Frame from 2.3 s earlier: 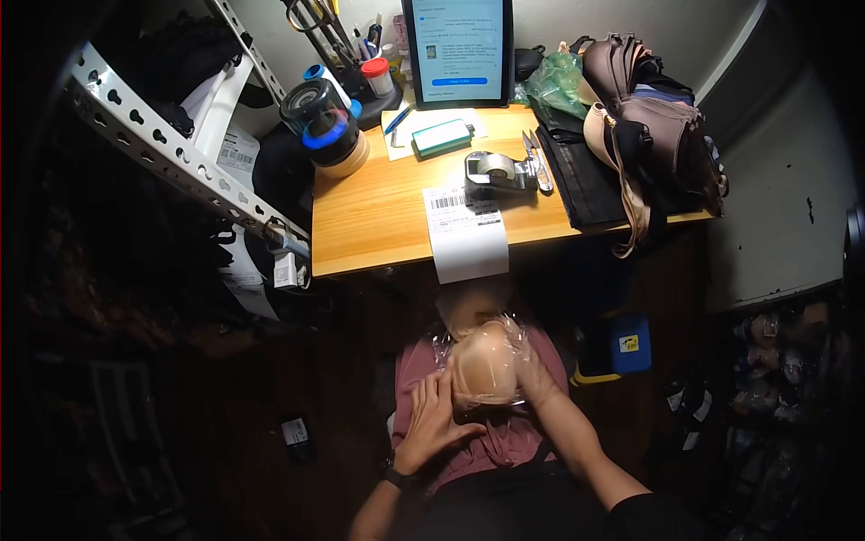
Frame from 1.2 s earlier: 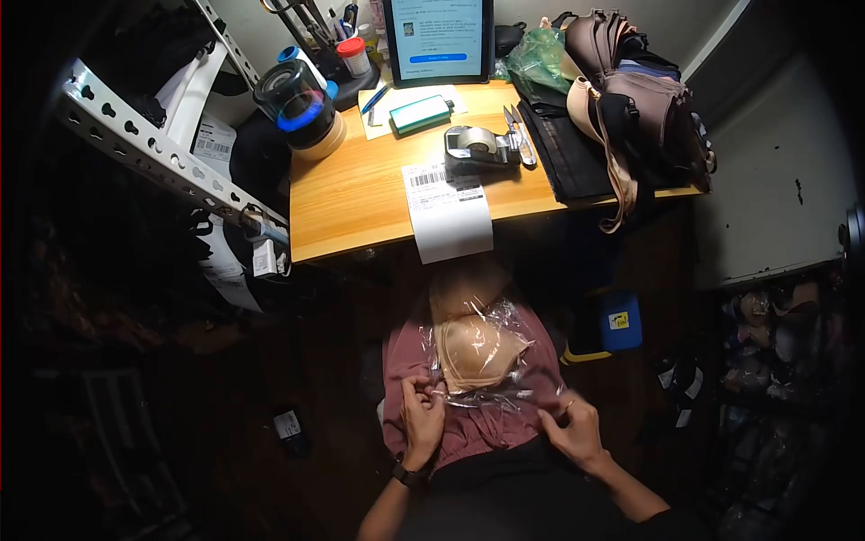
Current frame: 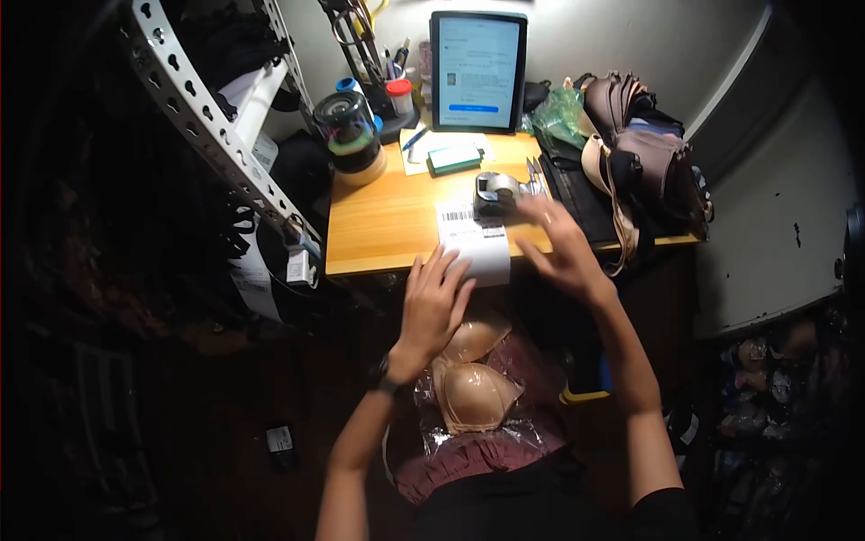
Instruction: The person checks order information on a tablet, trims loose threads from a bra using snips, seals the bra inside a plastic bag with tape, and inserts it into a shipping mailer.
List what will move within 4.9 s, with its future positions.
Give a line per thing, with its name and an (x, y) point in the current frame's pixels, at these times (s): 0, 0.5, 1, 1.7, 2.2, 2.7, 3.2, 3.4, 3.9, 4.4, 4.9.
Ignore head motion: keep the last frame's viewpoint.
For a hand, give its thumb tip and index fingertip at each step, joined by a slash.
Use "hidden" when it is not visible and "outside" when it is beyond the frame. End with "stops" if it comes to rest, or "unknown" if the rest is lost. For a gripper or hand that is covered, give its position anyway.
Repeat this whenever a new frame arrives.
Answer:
beige bra in clear plastic bag: (474, 379) (474, 379) (474, 379) (472, 351) (477, 345) (476, 359) (476, 367) (475, 363) (475, 357) (486, 355) (486, 359)
black tape dispenser: (499, 196) (478, 217) (484, 209) stops
left hand: (471, 293)/(465, 267) (478, 249)/(443, 182) (485, 236)/(498, 218) (559, 380)/(556, 349) (475, 450)/(467, 425) (532, 412)/(540, 371) (528, 453)/(534, 425) (520, 472)/(529, 437) (518, 438)/(502, 376) (504, 432)/(476, 381) (462, 450)/(478, 386)
right hand: (522, 248)/(523, 207) (488, 197)/(501, 212) (509, 252)/(511, 260) (499, 388)/(499, 373) (449, 398)/(436, 366) (499, 479)/(465, 457) (572, 361)/(544, 369) (485, 364)/(479, 355) (494, 385)/(492, 379) (542, 427)/(570, 372) (562, 380)/(581, 313)

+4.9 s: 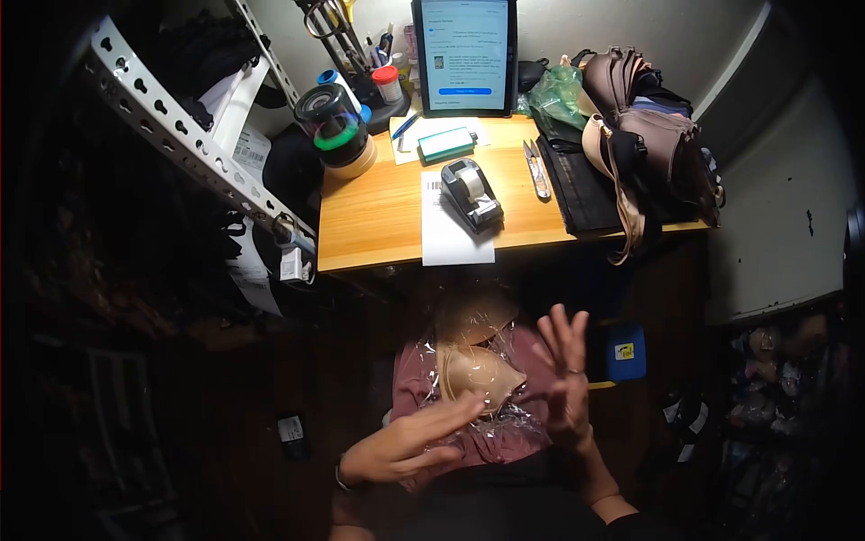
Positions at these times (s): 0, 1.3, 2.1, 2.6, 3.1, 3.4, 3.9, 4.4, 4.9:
left hand: (444, 456)/(463, 389) (371, 346)/(360, 330) (456, 434)/(457, 416) (433, 403)/(447, 373) (441, 420)/(450, 404) (420, 376)/(437, 388) (434, 370)/(432, 376) stops
right hand: (550, 388)/(577, 312) (577, 357)/(595, 335) (486, 375)/(491, 375) (538, 402)/(533, 376) (528, 410)/(513, 401) (536, 367)/(524, 387) (556, 325)/(555, 316) (532, 249)/(537, 250) (454, 350)/(460, 342)

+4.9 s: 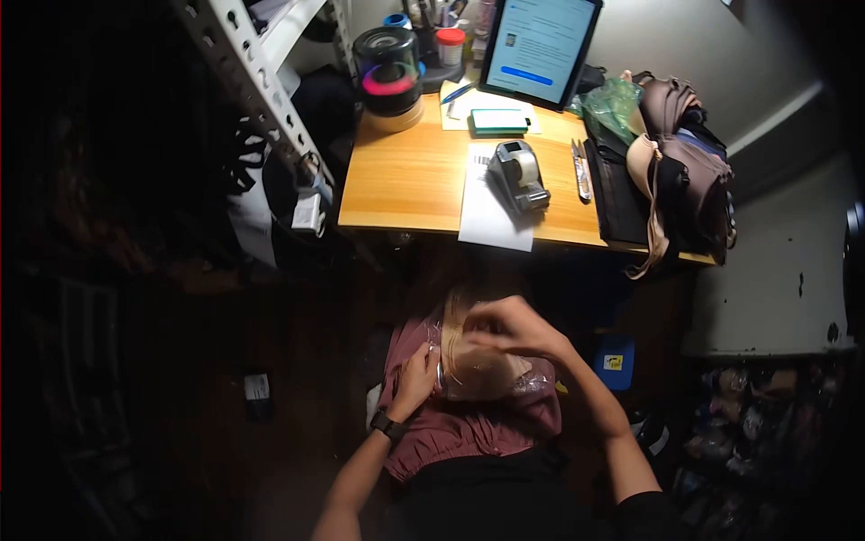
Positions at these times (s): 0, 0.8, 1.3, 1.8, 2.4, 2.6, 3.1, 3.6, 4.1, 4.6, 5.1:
beige bra in clear plastic bag: (480, 357) (497, 350) (506, 350) (506, 350) (500, 343) (517, 342) (517, 342) (511, 346) (506, 335) (508, 336) (519, 366)
left hand: (436, 348)/(434, 358) (430, 362)/(417, 345) (535, 212)/(529, 137) (524, 204)/(544, 192) (505, 374)/(477, 313) (527, 308)/(485, 228) (531, 197)/(545, 152) (533, 287)/(534, 234) (505, 351)/(486, 311) (459, 358)/(462, 338) (430, 409)/(435, 399)
right hand: (478, 335)/(482, 326) (501, 310)/(504, 292) (537, 177)/(546, 183) (504, 282)/(506, 278) (508, 317)/(523, 304) (575, 206)/(569, 207) (548, 187)/(552, 197) (531, 347)/(539, 335) (551, 316)/(555, 326) (519, 337)/(498, 320) (630, 194)/(636, 190)

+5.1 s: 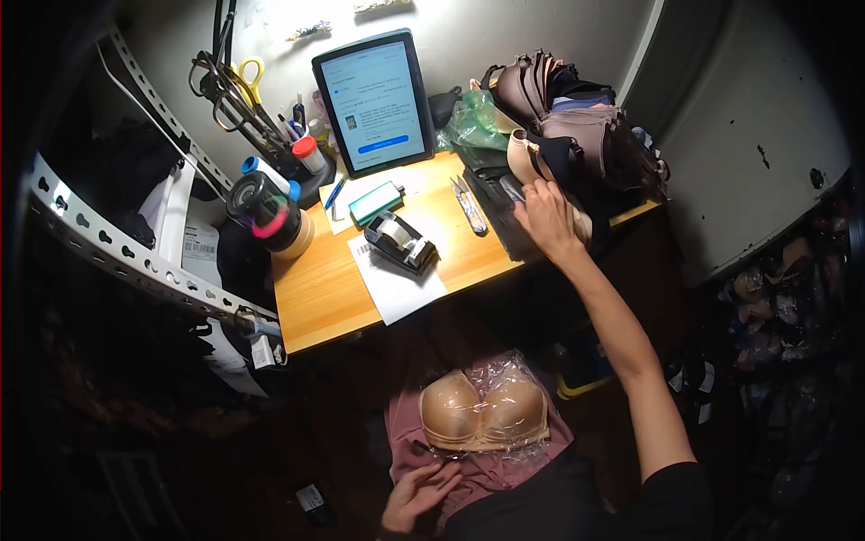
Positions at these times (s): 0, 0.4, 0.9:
black shipping mailer: (518, 216) (540, 274) (403, 394)
left hand: (431, 470)/(435, 460) (438, 408)/(425, 389) (389, 388)/(388, 388)
right hand: (523, 200)/(527, 193) (564, 256)/(559, 249) (469, 383)/(492, 367)

